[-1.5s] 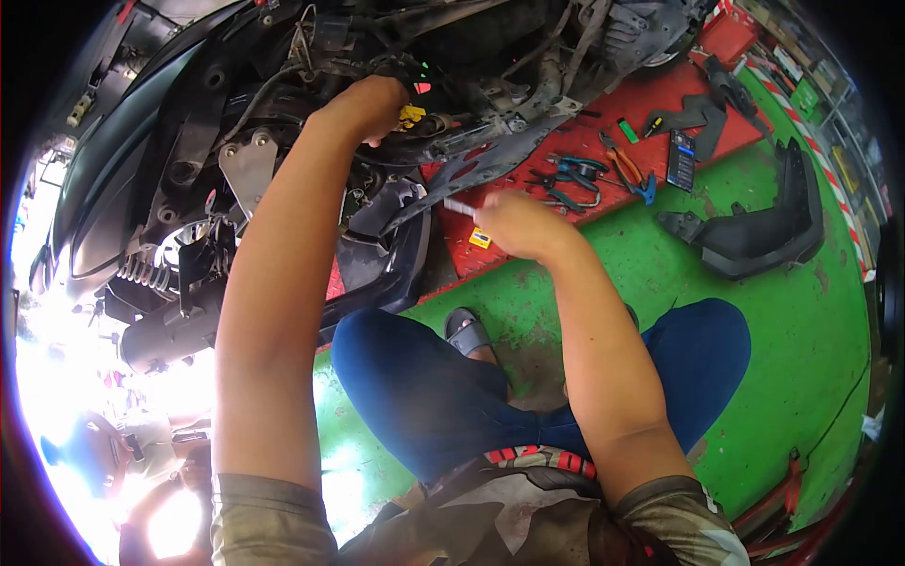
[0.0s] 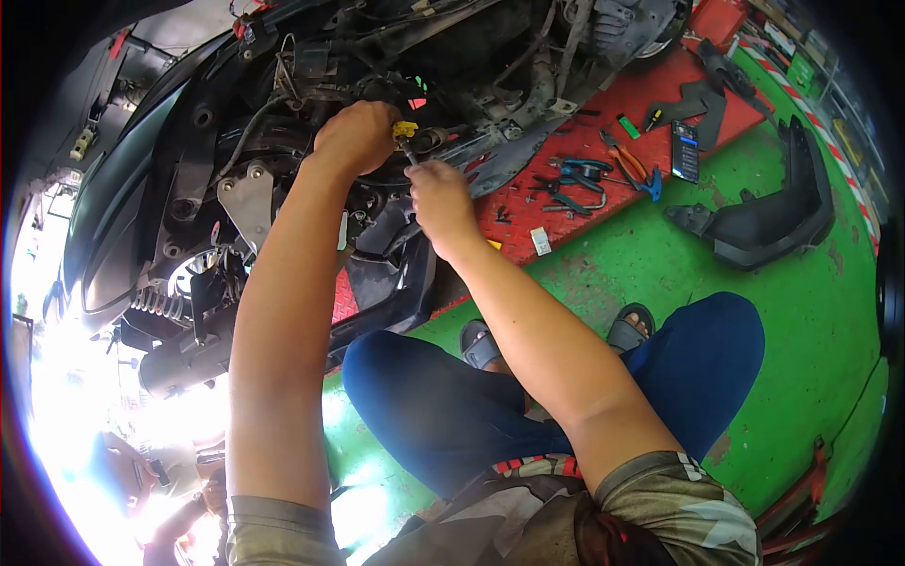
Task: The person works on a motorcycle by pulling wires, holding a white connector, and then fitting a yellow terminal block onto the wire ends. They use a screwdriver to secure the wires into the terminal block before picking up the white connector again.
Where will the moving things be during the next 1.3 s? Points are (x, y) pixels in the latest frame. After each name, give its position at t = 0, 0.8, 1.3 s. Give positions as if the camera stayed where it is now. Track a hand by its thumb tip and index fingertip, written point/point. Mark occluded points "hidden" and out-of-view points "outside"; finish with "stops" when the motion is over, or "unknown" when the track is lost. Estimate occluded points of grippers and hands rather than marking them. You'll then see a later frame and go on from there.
small silver screwdriver: (413, 160) (404, 177) (405, 165)
right hand: (418, 164)/(409, 171) (399, 165)/(395, 181) (407, 160)/(400, 173)

